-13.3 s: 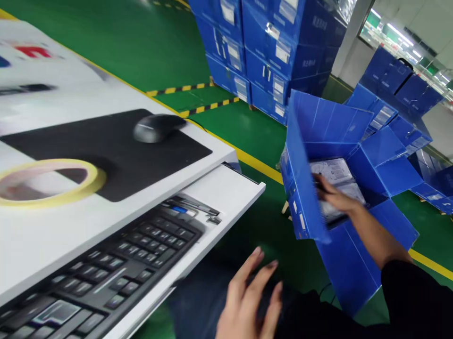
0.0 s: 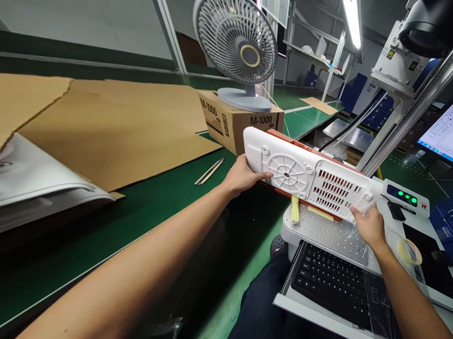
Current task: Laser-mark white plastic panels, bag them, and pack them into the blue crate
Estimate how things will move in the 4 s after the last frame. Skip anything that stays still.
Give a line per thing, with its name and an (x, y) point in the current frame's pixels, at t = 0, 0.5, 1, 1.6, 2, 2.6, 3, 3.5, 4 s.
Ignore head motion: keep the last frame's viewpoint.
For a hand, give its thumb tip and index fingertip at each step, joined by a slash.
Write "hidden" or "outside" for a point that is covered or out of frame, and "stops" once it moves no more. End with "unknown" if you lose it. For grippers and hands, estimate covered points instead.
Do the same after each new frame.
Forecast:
clear plastic bag: (391, 292) (387, 287) (386, 284) (392, 287) (392, 292) (409, 308) outside hidden outside
right hand: (354, 207)/(361, 206) (352, 207)/(360, 204) (351, 205)/(358, 203) (354, 206)/(362, 204) (352, 208)/(360, 202) (362, 216)/(372, 207) outside outside outside

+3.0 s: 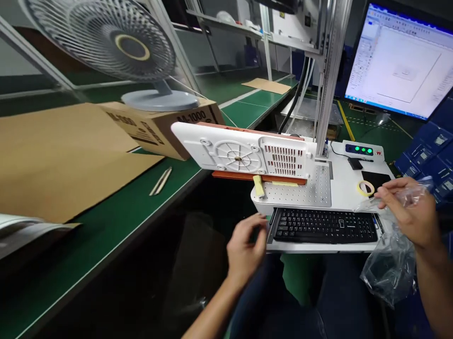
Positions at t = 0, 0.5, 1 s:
clear plastic bag: (393, 250) outside (408, 255)
left hand: (263, 225)/(266, 222) (353, 243)/(346, 230) (358, 240)/(349, 225)
right hand: (376, 187)/(382, 186) (435, 223)/(436, 224) (378, 210)/(379, 210)

